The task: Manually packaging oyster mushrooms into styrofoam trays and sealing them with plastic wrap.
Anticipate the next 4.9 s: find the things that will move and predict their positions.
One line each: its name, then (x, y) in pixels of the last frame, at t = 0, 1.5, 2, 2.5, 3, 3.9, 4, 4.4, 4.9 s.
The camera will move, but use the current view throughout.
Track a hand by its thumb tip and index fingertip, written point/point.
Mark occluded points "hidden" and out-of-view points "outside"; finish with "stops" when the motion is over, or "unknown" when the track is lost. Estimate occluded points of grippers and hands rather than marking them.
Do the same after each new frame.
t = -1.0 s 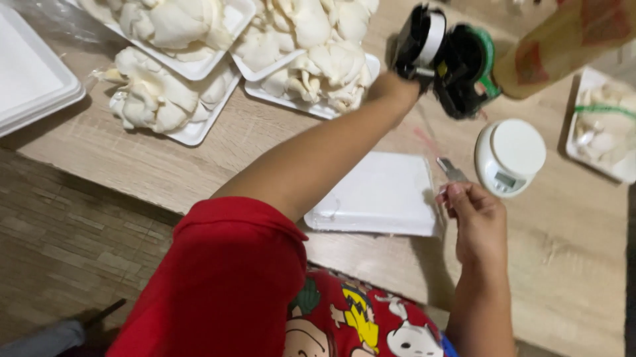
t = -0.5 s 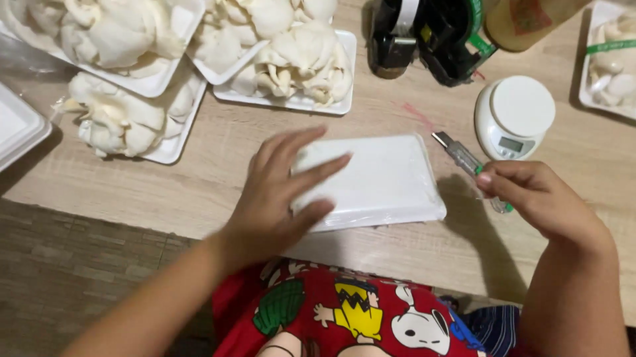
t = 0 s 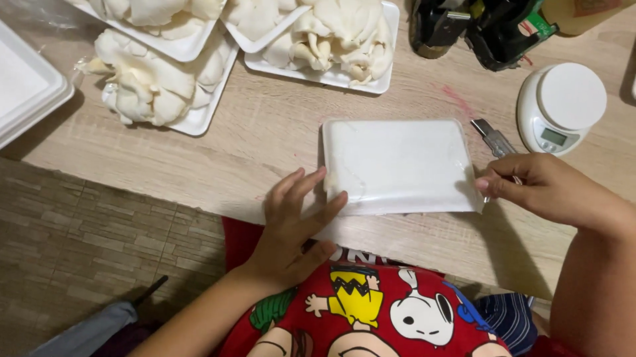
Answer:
plastic-wrapped white foam tray: (399, 167) (398, 168) (388, 168) (381, 164) (384, 164) (385, 165) stops
small piece of clear tape: (479, 200) (472, 206) (492, 172) (346, 200) (344, 202) (345, 200) (344, 201) (344, 199) (337, 202)
left hand: (333, 247)/(342, 199) (338, 238)/(353, 203) (332, 237)/(341, 200) (331, 236)/(338, 200) (334, 233)/(337, 200) (327, 209)/(332, 211) (328, 206)/(332, 213) (336, 210)/(331, 207) (331, 204)/(325, 169)
right hand: (481, 186)/(480, 199) (465, 188)/(489, 204) (483, 160)/(490, 157) (347, 200)/(349, 196) (346, 202)/(351, 206) (351, 196)/(356, 200) (350, 195)/(355, 200) (348, 199)/(351, 200) (336, 203)/(342, 205)

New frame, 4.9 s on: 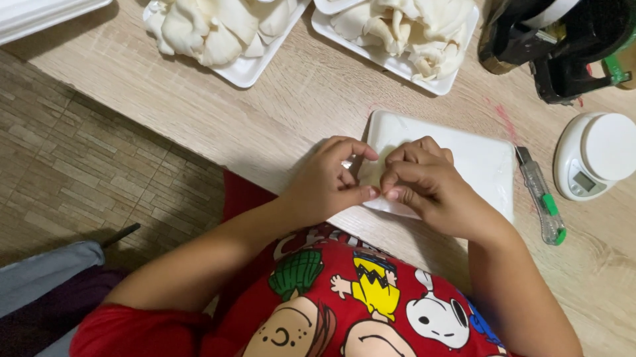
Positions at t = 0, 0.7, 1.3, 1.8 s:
left hand: (371, 193)/(372, 156) (365, 182)/(365, 142) (381, 187)/(368, 141) (446, 223)/(454, 148)
right hand: (381, 194)/(384, 197) (371, 203)/(378, 193) (395, 161)/(398, 125) (433, 229)/(460, 188)

